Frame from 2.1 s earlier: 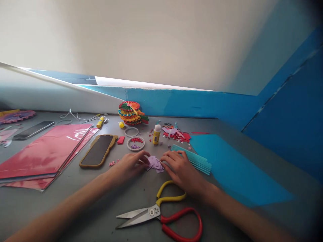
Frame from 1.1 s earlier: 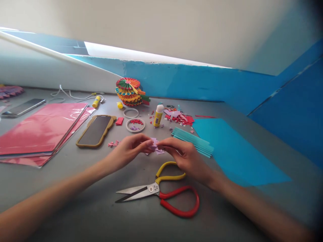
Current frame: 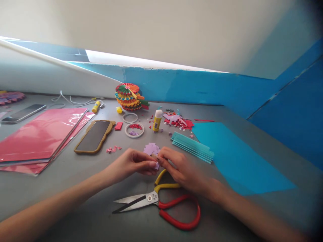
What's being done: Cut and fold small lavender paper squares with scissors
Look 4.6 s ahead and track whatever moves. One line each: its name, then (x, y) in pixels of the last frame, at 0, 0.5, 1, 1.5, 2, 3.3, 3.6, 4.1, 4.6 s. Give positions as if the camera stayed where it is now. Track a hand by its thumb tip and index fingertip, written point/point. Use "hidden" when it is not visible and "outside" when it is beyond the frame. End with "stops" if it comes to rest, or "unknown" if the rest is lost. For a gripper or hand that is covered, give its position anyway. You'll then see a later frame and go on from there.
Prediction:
small lavender paper square: (157, 165) (157, 167) (157, 168) (157, 167) (157, 164) (157, 160) (158, 160) (159, 171) (159, 170)
left hand: (156, 165)/(160, 165) (157, 168)/(160, 168) (156, 169)/(159, 169) (157, 168)/(159, 172) (157, 164)/(159, 168) (155, 161)/(159, 162) (157, 161)/(160, 162) (161, 169)/(161, 175) (160, 170)/(163, 172)
right hand: (159, 159)/(162, 168) (158, 160)/(160, 171) (158, 162)/(158, 169) (161, 155)/(162, 168) (162, 157)/(157, 162) (162, 160)/(155, 157) (167, 153)/(161, 159) (160, 159)/(160, 167) (159, 163)/(160, 171)

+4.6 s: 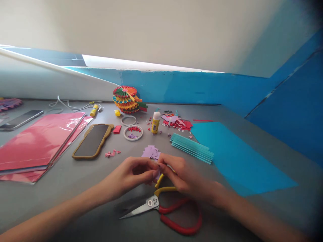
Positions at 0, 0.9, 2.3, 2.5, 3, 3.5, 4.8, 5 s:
small lavender paper square: (158, 173) (155, 167) (154, 160) (152, 159) (151, 160) (152, 159) (155, 159) (155, 159)
left hand: (159, 173)/(163, 176) (157, 167)/(157, 172) (154, 159)/(157, 165) (153, 159)/(157, 164) (154, 160)/(160, 162) (155, 158)/(161, 158) (155, 158)/(158, 159) (157, 161)/(159, 165)
right hand: (158, 166)/(160, 175) (159, 164)/(158, 172) (163, 165)/(152, 160) (164, 167)/(153, 159) (164, 172)/(152, 162) (165, 172)/(151, 161) (159, 155)/(158, 165) (159, 159)/(161, 169)

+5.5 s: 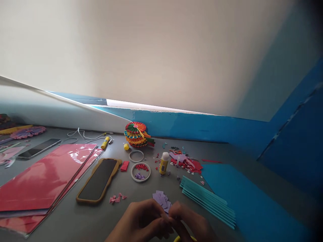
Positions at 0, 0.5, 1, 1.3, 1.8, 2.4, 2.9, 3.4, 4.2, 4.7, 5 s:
scissors with red and yellow handles: (178, 239) (178, 239) (178, 239) (178, 239) (178, 239) (178, 239) (178, 239) (178, 239) (178, 239) outside outside
small lavender paper square: (167, 217) (167, 216) (168, 220) (167, 222) (165, 220) (169, 221) (173, 232) (171, 230) (171, 229) (156, 201) (148, 185)
left hand: (169, 220)/(170, 224) (165, 215)/(166, 220) (170, 225)/(171, 232) (169, 222)/(167, 231) (165, 219)/(168, 229) (170, 227)/(173, 237) (174, 233)/outside (174, 235)/outside (172, 237)/outside (158, 201)/(157, 211) (149, 184)/(148, 192)
right hand: (171, 217)/(171, 228) (174, 217)/(167, 223) (178, 220)/(170, 225) (183, 228)/(165, 220) outside/(164, 227) (171, 221)/(170, 232) (175, 228)/outside (171, 227)/outside (171, 226)/(173, 241) outside outside

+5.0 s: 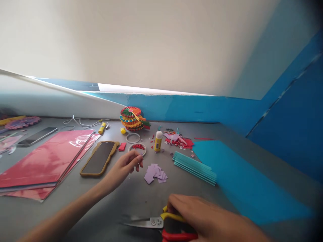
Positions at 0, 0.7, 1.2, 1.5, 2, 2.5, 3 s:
scissors with red and yellow handles: (163, 223) (161, 188) (162, 192) (163, 195) (163, 195) stops
small lavender paper square: (142, 157) (144, 160) (148, 166) (148, 166) (149, 168) (149, 166) (147, 165)
left hand: (143, 156)/(142, 162) (144, 160)/(144, 170) (148, 167)/(146, 178) (149, 167)/(147, 178) (148, 169)/(147, 181) (147, 166)/(147, 178) (145, 164)/(144, 176)
right hand: outside/(179, 228) (159, 197)/(154, 199) unknown

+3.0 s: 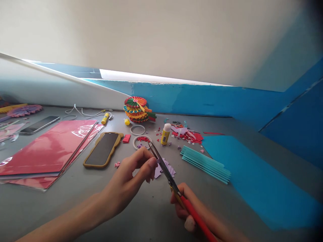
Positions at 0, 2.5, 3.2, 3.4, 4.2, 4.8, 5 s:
scissors with red and yellow handles: (179, 194) (181, 190) (184, 177) (185, 173) (167, 219) stops
small lavender paper square: (157, 160) (159, 161) (142, 141) (140, 140) hidden hidden hidden
left hand: (155, 159)/(153, 173) (159, 159)/(160, 168) (143, 143)/(144, 145) (140, 143)/(142, 145) (153, 172)/(156, 170) (155, 177)/(160, 176) (153, 173)/(161, 172)
right hand: (175, 205)/(173, 204) (179, 223)/(179, 199) unknown

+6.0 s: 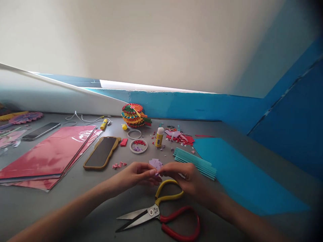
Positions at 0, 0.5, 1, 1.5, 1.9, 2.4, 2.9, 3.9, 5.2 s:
small lavender paper square: (157, 172) (158, 169) (160, 179) (161, 180) (161, 181) (162, 182) (162, 183) (159, 172) (158, 168)
left hand: (156, 171)/(161, 175) (156, 172)/(159, 176) (160, 180)/(161, 181) (161, 181)/(164, 185) (162, 183)/(164, 186) (162, 181)/(164, 189) (162, 183)/(164, 190) (159, 171)/(163, 176) (157, 171)/(163, 170)
right hand: (167, 174)/(156, 172) (165, 167)/(159, 167) (162, 173)/(163, 182) (163, 175)/(163, 184) (163, 176)/(158, 178) (168, 177)/(163, 181) (164, 175)/(160, 180) (167, 173)/(157, 170) (168, 177)/(156, 167)

